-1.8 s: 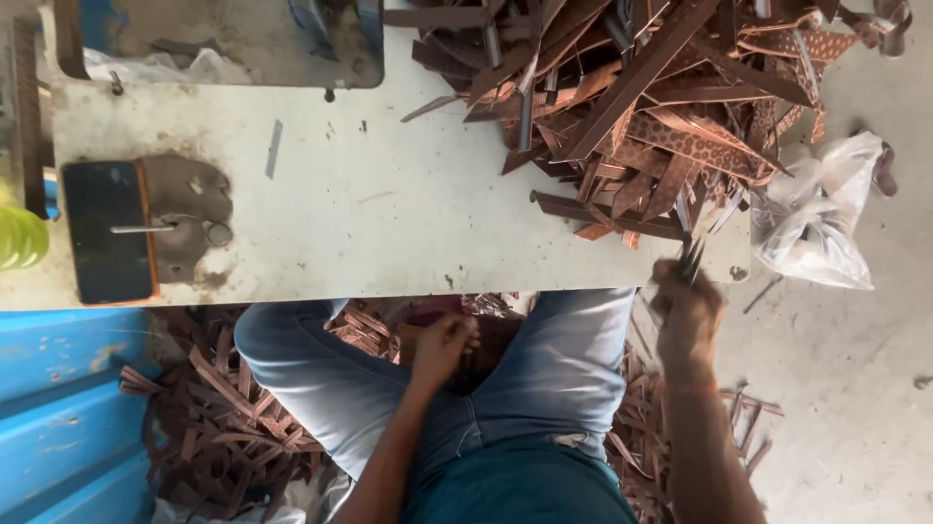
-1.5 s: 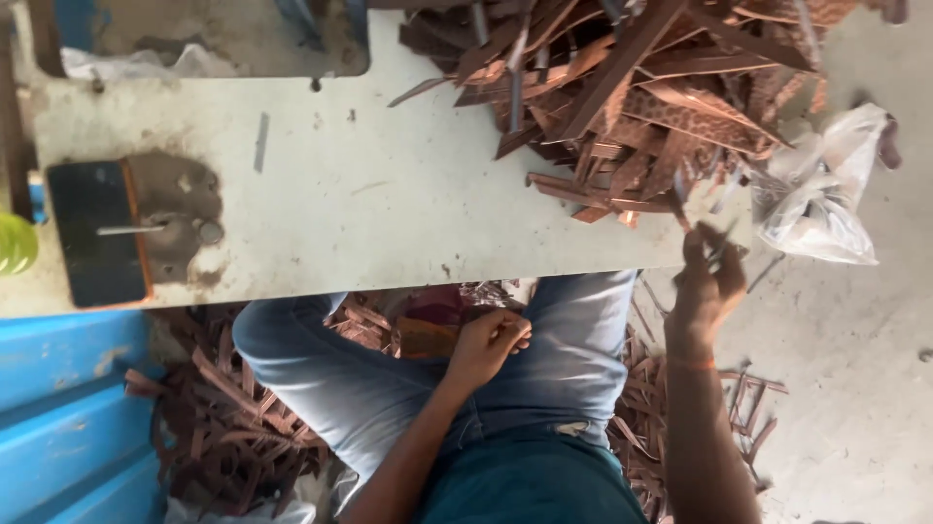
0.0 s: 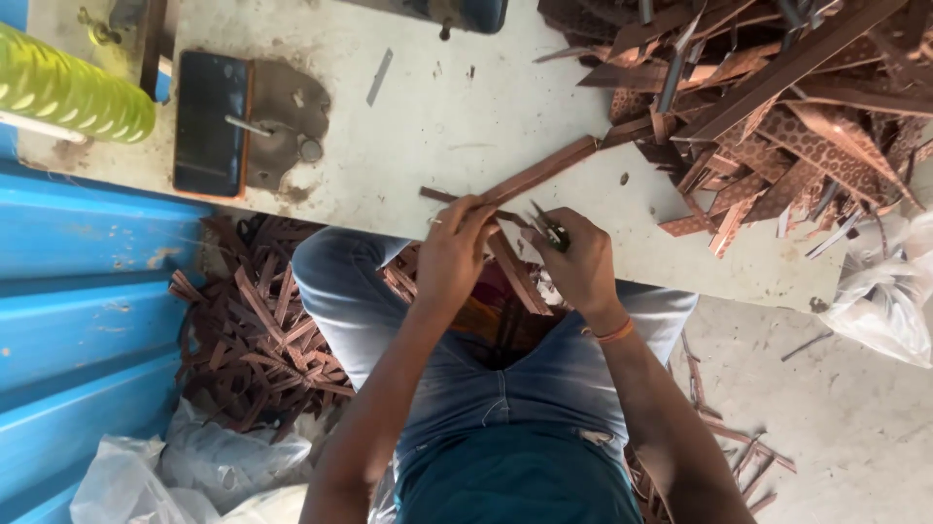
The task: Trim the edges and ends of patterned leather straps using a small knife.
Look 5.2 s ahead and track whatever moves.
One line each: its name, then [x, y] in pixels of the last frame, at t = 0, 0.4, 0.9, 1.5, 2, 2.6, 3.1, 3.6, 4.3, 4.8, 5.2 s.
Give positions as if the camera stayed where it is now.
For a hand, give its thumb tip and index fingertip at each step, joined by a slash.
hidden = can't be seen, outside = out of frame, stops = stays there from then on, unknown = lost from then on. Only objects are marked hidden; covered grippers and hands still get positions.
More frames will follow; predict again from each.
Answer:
small metal snip knife: [550, 229] [563, 242] [554, 241] [544, 227] [541, 227] [547, 230] [546, 226] [543, 224] [539, 221] stops
brown V-shaped leather strap: [503, 196] [519, 191] stops
short narrow leather strip: [440, 195] [495, 224] [504, 236] [508, 238] [501, 233] stops
left hand: [497, 226]/[491, 207] [517, 206]/[509, 201] [517, 207]/[512, 211] [522, 209]/[513, 211] [514, 203]/[506, 210] [519, 208]/[508, 211] [516, 209]/[510, 210] [517, 209]/[508, 212] [511, 201]/[505, 209] stops
right hand: [528, 229]/[542, 221] [530, 237]/[542, 221] [542, 239]/[557, 214] [547, 231]/[546, 219] [545, 232]/[545, 221] [541, 231]/[550, 216] [537, 229]/[557, 229] [537, 229]/[553, 226] [540, 221]/[559, 234] [539, 220]/[554, 215] [535, 221]/[554, 220]

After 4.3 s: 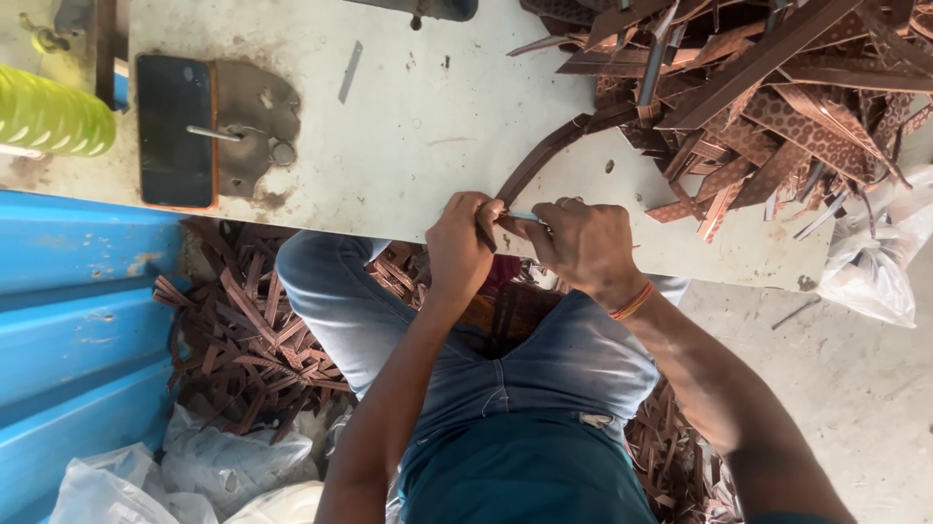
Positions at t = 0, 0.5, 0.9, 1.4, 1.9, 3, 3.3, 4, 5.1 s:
short narrow leather strip: [484, 230] [484, 230] [486, 231] [479, 231] [475, 225] [473, 224] [470, 224] [471, 224] [463, 224]
left hand: [496, 199]/[490, 207] [495, 200]/[487, 206] [494, 202]/[487, 208] [489, 199]/[485, 210] [490, 199]/[484, 206] [483, 196]/[483, 202] [481, 196]/[482, 203] stops
right hand: [526, 217]/[546, 229] [526, 217]/[540, 211] [521, 218]/[540, 215] [530, 219]/[542, 218] [516, 221]/[541, 225] [517, 227]/[532, 218] [515, 221]/[529, 220] [510, 219]/[527, 217] [510, 220]/[518, 220]

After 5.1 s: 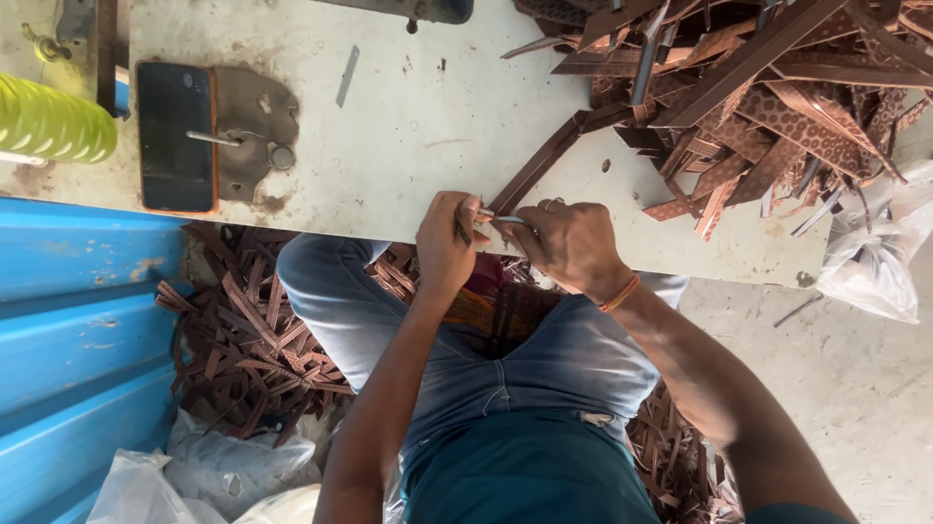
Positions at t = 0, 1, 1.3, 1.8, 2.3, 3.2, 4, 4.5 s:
small metal snip knife: [509, 220] [512, 230] [507, 224] [523, 235] [506, 226] [580, 261] [820, 86] [712, 298]
brown V-shaped leather strap: [507, 199] [511, 205] [513, 203] [513, 201] [515, 206] [525, 229] hidden hidden
short narrow leather strip: [462, 226] [461, 231] [462, 231] [461, 230] [462, 231] [361, 231] hidden hidden
brown V-shaped leather strap: hidden hidden hidden hidden hidden [759, 71] [772, 56] [631, 266]
left hand: [475, 195]/[480, 205] [466, 203]/[470, 209] [466, 205]/[472, 211] [465, 205]/[472, 211] [465, 205]/[471, 209] [317, 227]/[344, 229] [480, 277]/[480, 276] [485, 277]/[481, 267]
right hand: [509, 222]/[517, 222] [515, 240]/[527, 230] [510, 233]/[527, 232] [510, 241]/[535, 228] [502, 235]/[528, 242] [579, 267]/[573, 252] [808, 59]/[814, 76] [674, 287]/[665, 260]

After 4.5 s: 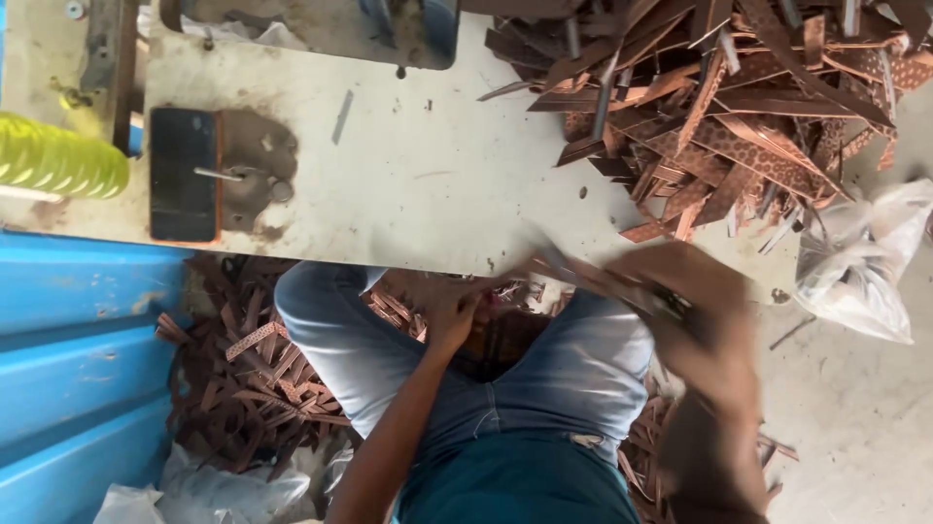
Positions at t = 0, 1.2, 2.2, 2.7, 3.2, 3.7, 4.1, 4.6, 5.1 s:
small metal snip knife: [663, 301] [547, 244] [525, 257] [543, 254] [523, 246] [510, 237] stops
brown V-shaped leather strap: [598, 277] [505, 205] [474, 212] [489, 212] stops
thin tapered leather strip: hidden hidden [470, 264] [465, 242] [453, 231] [455, 233] [459, 235] [442, 226] [448, 230]
left hand: [476, 297]/[472, 287] [489, 219]/[483, 216] [486, 256]/[472, 249] [487, 231]/[477, 226] [483, 230]/[481, 229] stops
right hand: [631, 294]/[617, 267] [515, 246]/[526, 219] [529, 261]/[523, 242] [518, 253]/[534, 224] [512, 244]/[521, 230] [511, 242]/[515, 231] [512, 237]/[510, 232] [517, 241]/[518, 238] [511, 234]/[507, 227]

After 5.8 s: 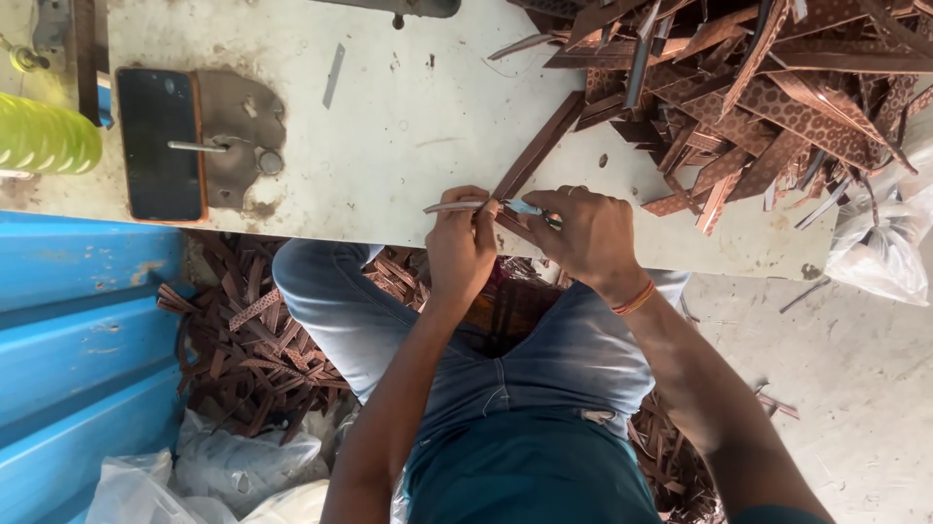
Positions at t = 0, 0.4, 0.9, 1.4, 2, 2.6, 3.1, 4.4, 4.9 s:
thin tapered leather strip: [455, 207] [454, 206] [469, 217] [451, 201] [443, 197] [439, 200] [438, 193] [443, 192] [454, 204]
left hand: [491, 206]/[490, 205] [491, 205]/[490, 208] [492, 208]/[491, 205] [488, 201]/[489, 205] [482, 197]/[485, 203] [476, 196]/[483, 201] [474, 194]/[484, 200] [484, 206]/[475, 205] [486, 207]/[479, 203]
right hand: [530, 215]/[530, 201] [528, 219]/[529, 200] [517, 211]/[517, 199] [524, 217]/[526, 208] [524, 214]/[529, 202] [524, 214]/[522, 205] [512, 216]/[512, 205] [520, 220]/[517, 203] [510, 215]/[510, 202]

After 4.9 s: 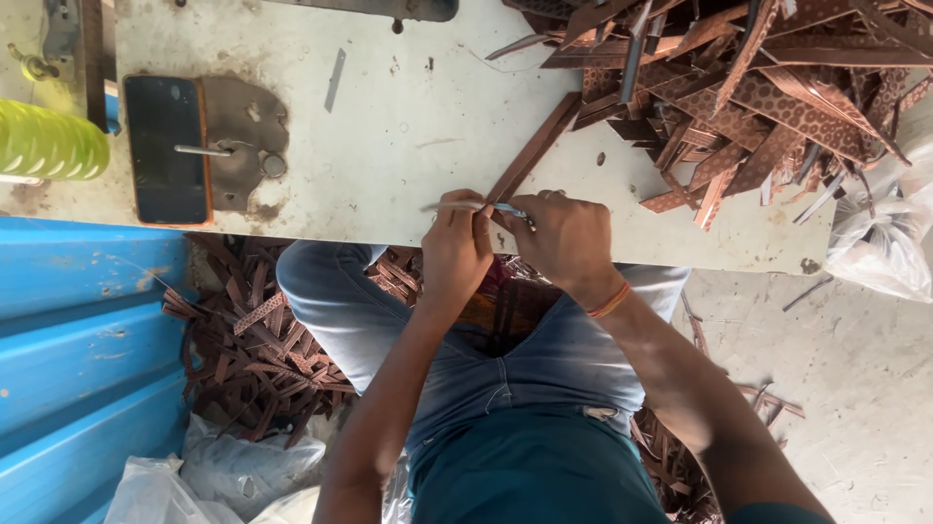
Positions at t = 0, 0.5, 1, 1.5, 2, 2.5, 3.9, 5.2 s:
small metal snip knife: [512, 211] [511, 217] [509, 214] [503, 210] [519, 243] hidden [777, 153] [505, 224]
brown V-shaped leather strap: [504, 188] [503, 189] [501, 189] [500, 188] [517, 198] [353, 264] hidden hidden
thin tapered leather strip: [455, 205] [434, 191] [431, 192] [406, 194] [359, 201] hidden hidden hidden
brown V-shaped leather strap: hidden hidden hidden hidden hidden hidden [826, 94] [547, 199]
left hand: [486, 208]/[479, 204] [473, 201]/[471, 205] [472, 203]/[471, 206] [457, 206]/[447, 204] [402, 254]/[396, 253] [473, 281]/[459, 279] [487, 275]/[476, 278] [484, 234]/[475, 213]
right hand: [509, 215]/[510, 203] [511, 224]/[514, 210] [505, 219]/[509, 207] [513, 231]/[507, 222] [527, 269]/[525, 231] [433, 354]/[421, 313] [771, 141]/[805, 124] [502, 212]/[492, 195]

